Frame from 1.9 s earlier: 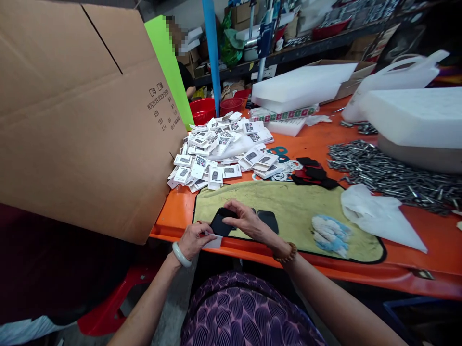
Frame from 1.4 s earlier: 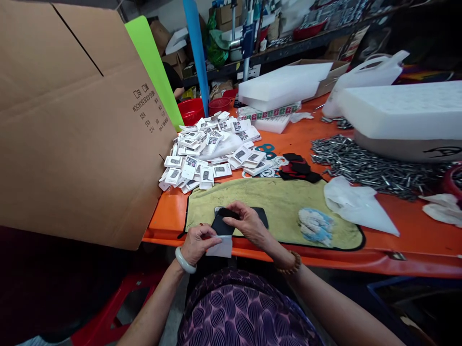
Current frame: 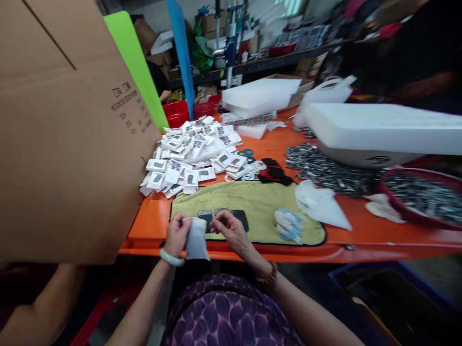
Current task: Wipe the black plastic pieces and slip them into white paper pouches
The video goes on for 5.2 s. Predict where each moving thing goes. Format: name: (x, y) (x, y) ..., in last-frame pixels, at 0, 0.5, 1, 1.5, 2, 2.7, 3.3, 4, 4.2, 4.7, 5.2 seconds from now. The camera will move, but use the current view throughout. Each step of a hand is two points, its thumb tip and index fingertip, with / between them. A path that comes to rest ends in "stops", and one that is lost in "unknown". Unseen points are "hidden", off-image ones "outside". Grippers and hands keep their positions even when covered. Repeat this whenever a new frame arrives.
black plastic piece: (206, 219) (206, 219) (206, 219) (206, 219) (206, 219) (206, 219) (204, 221) (210, 225) (217, 230) (210, 220) (214, 225)
white paper pouch: (197, 240) (185, 222) (182, 219) stops
white paper pouch: hidden (314, 197) (314, 196) (219, 221) (222, 248) (207, 257) (201, 239) (210, 240) (216, 247) (210, 239) (219, 253)
left hand: (191, 217)/(187, 223) (184, 206)/(182, 202) (202, 219)/(198, 214) (218, 214)/(220, 216) (211, 223)/(211, 239) (204, 241)/(199, 246) (194, 246)/(198, 245) (206, 244)/(205, 247) (214, 245)/(209, 247) (205, 229)/(199, 231) (210, 238)/(201, 238)
right hand: (214, 219)/(216, 223) (321, 200)/(318, 202) (314, 198)/(311, 200) (226, 222)/(225, 224) (215, 227)/(222, 234) (207, 236)/(213, 244) (208, 226)/(203, 214) (213, 225)/(212, 215) (218, 233)/(212, 222) (224, 235)/(227, 229) (227, 235)/(233, 236)

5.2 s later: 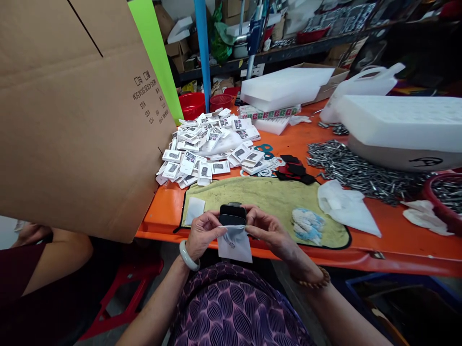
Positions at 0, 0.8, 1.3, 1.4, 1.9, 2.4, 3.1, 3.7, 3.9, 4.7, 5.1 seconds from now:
white paper pouch: (235, 244) (221, 230) (215, 212) stops
white paper pouch: hidden hidden hidden hidden (340, 196) (342, 199) (342, 198) (229, 213) (205, 222) (207, 246) (219, 255)
left hand: (228, 228)/(217, 228) (212, 215)/(207, 218) (195, 217)/(192, 218) (197, 217)/(193, 218) (206, 217)/(202, 218) (209, 218)/(205, 218) (213, 221)/(208, 221) (230, 220)/(233, 215) (205, 217)/(211, 224) (204, 226)/(203, 230) (221, 238)/(218, 241)
right hand: (246, 226)/(250, 228) (221, 225)/(223, 220) (217, 209)/(216, 203) (222, 209)/(220, 202) (340, 203)/(340, 206) (339, 203)/(339, 206) (345, 200)/(340, 203) (236, 220)/(231, 221) (213, 225)/(212, 221) (211, 226)/(219, 236) (228, 231)/(231, 238)

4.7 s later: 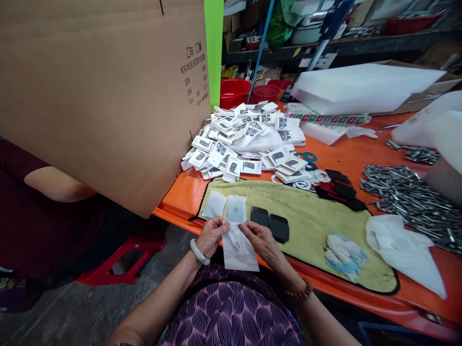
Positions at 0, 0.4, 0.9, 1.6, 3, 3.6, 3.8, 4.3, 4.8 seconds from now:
white paper pouch: (238, 249) (244, 262) (241, 242) (252, 245) (267, 245) (260, 212) stops
white paper pouch: hidden hidden hidden hidden hidden hidden hidden (401, 236) (411, 238)
left hand: (232, 225)/(227, 228) (246, 241)/(240, 243) (242, 242)/(243, 243) (253, 239)/(249, 241) (269, 237)/(258, 238) (244, 224)/(237, 218) (247, 226)/(239, 220) (250, 227)/(243, 222) (255, 229)/(247, 223)
right hand: (238, 226)/(243, 238) (255, 236)/(255, 243) (261, 224)/(260, 210) (267, 222)/(272, 213) (282, 239)/(282, 235) (263, 209)/(264, 204) (266, 210)/(266, 203) (405, 245)/(400, 246) (402, 241)/(397, 245)

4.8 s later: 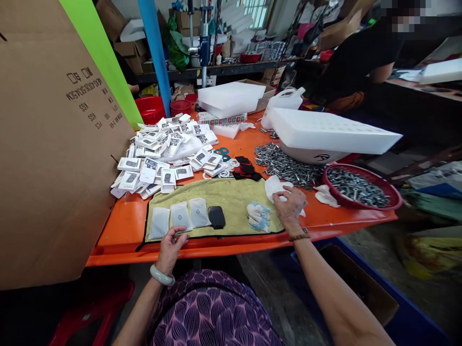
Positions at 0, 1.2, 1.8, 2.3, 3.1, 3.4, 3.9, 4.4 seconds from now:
black plastic piece: (216, 217) (216, 217) (215, 217) (215, 218) (196, 235) (194, 232) hidden hidden
white paper pouch: (279, 190) (186, 247) (198, 248) (198, 242) (197, 259) (196, 253) (200, 247) (219, 210)
left hand: (188, 232)/(185, 229) (179, 232)/(181, 239) (193, 249)/(192, 253) (196, 247)/(195, 251) (194, 240)/(191, 243) (192, 236)/(189, 239) (192, 234)/(189, 238) (172, 229)/(171, 227)
right hand: (276, 194)/(276, 198) (188, 230)/(197, 239) (217, 221)/(214, 208) (216, 217)/(217, 210) (204, 239)/(201, 229) (204, 238)/(210, 239) (205, 244)/(208, 230) (220, 206)/(226, 200)

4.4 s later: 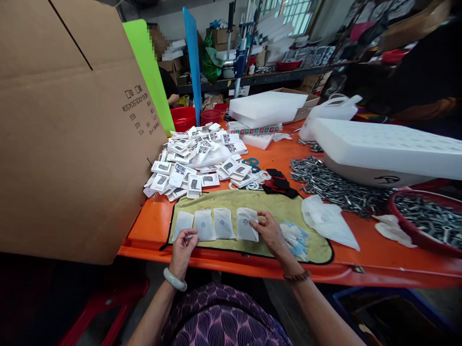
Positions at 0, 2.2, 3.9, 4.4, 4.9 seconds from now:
white paper pouch: (183, 224) (204, 219) (80, 240) hidden hidden
white paper pouch: (204, 225) (209, 228) (80, 242) hidden hidden
left hand: (198, 236)/(196, 233) (208, 229)/(201, 221) (67, 239)/(77, 239) unknown
right hand: (249, 220)/(255, 214) (255, 229)/(260, 223) unknown

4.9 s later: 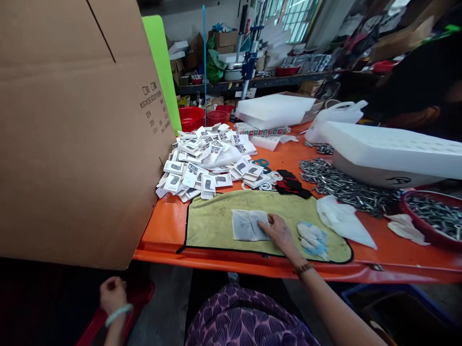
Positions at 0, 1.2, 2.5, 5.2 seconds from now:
white paper pouch: (243, 225) (239, 219) (187, 258) hidden
white paper pouch: (259, 226) (270, 221) (200, 265) hidden
left hand: (120, 272)/(119, 276) (243, 221)/(237, 217) (195, 267)/(191, 255) (174, 270)/(169, 268)
right hand: (259, 221)/(265, 217) (268, 219)/(267, 215) (206, 250)/(206, 245) (239, 229)/(236, 228)

